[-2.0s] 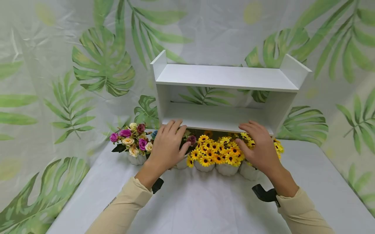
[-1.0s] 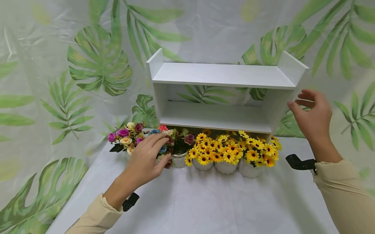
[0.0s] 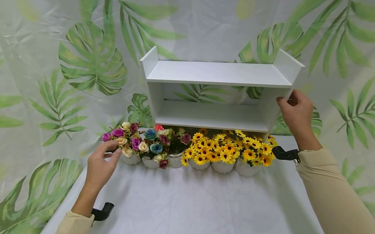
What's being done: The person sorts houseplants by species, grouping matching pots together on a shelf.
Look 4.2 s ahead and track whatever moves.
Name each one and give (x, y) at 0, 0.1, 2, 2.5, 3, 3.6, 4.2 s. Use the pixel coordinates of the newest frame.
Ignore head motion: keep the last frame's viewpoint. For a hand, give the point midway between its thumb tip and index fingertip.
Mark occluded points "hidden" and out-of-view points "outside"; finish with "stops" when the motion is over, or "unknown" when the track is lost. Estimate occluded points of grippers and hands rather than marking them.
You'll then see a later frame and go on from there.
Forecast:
white pot of magenta and cream roses: (128, 143) (128, 143) hidden (111, 139) (104, 126) (113, 91) (149, 38)
left hand: (123, 146) (112, 147) unknown

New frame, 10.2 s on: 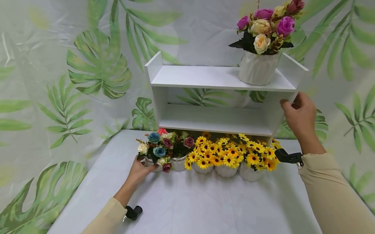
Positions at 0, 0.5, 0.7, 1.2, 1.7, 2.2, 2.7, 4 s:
white pot of blue and cream roses: (155, 151) (155, 151) (156, 151) (155, 150) (155, 150) (154, 150) (148, 152) (129, 133)
left hand: (154, 157) (158, 155) (160, 156) (158, 156) (158, 156) (158, 156) (154, 156) (135, 136)

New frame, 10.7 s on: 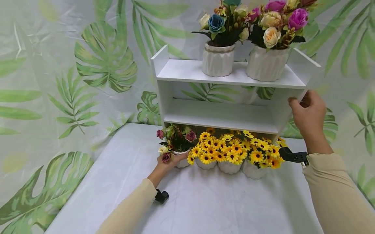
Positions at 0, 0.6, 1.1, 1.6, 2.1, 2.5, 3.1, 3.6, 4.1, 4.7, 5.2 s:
white pot of burgundy roses: (179, 145) (160, 149) (148, 137) (145, 114) (147, 51) (167, 30) (179, 30) (180, 38) stops
left hand: (184, 150) (170, 155) (162, 145) (158, 119) (165, 57) (174, 36) (188, 40) (187, 47) (186, 45) (182, 45) (177, 78)

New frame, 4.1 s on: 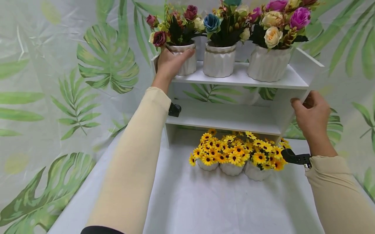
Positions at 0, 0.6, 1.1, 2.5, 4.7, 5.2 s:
white pot of yellow sunflowers: (206, 151) (206, 151) (206, 151) (206, 151) (186, 146) hidden
left hand: (187, 46) (182, 46) (177, 79) (208, 151) (193, 148) unknown

